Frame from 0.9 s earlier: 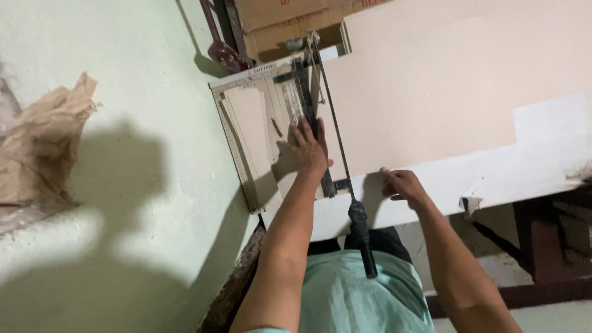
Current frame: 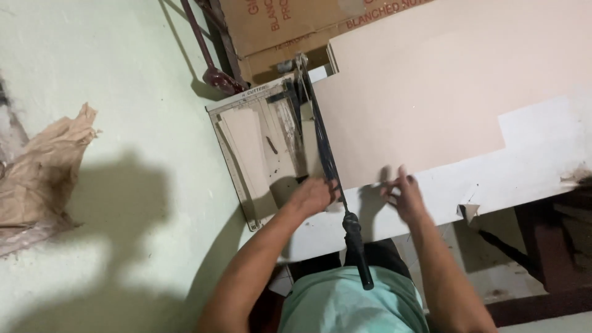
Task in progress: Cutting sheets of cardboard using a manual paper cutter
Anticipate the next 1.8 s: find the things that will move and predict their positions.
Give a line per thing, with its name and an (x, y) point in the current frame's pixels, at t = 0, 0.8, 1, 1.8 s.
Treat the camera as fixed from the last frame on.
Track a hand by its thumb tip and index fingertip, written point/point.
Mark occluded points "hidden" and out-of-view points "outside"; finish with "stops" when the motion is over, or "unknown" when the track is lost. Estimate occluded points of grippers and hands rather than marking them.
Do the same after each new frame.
large beige cardboard sheet: (426, 111) (406, 114) stops
narrow beige cardboard strip: (311, 143) (258, 150) stops
black paper cutter clamp bar: (322, 143) (304, 141) (305, 141) (306, 146)
left hand: (330, 196)/(330, 193) (323, 175)/(309, 144) (321, 176)/(309, 141) (314, 155)/(318, 157)
right hand: (396, 171)/(406, 175) (375, 177)/(372, 185) (368, 181)/(367, 196) (360, 230)/(363, 206)

